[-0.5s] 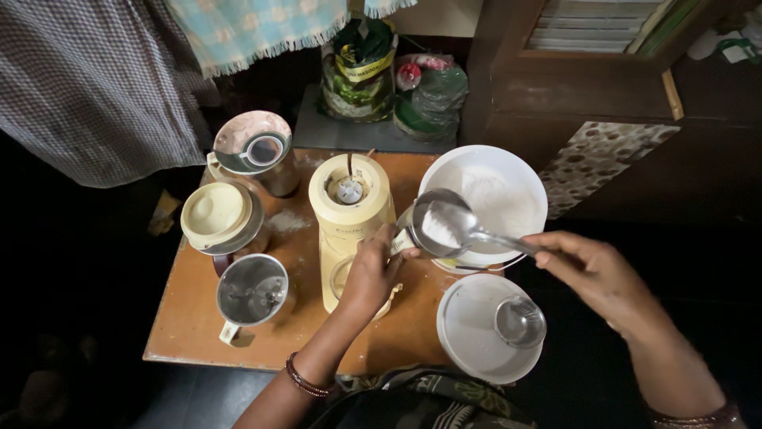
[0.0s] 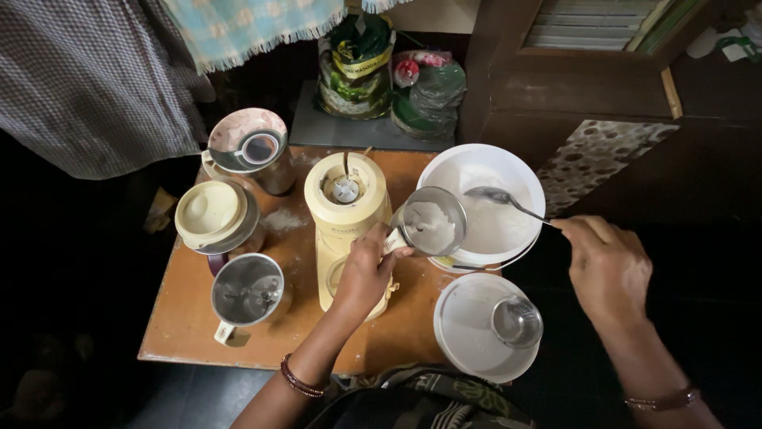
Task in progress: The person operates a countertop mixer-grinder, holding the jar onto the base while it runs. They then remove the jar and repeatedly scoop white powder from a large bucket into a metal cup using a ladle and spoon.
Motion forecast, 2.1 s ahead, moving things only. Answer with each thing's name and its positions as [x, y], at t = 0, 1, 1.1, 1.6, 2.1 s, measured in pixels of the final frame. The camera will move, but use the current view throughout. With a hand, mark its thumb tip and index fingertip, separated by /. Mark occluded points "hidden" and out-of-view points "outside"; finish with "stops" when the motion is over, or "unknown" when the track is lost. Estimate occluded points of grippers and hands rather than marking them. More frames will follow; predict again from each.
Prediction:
small steel grinder jar with cream handle: [430, 222] [440, 238] [437, 236] [436, 229] [430, 221]
steel spoon: [514, 204] [480, 232] [478, 239] [463, 246] [534, 202]
left hand: [404, 252]/[394, 236] [415, 264]/[408, 237] [416, 260]/[408, 229] [406, 258]/[400, 232] [400, 251]/[390, 230]
right hand: [573, 234]/[563, 223] [546, 245]/[517, 229] [549, 249]/[515, 236] [502, 264]/[490, 253] [579, 247]/[575, 226]

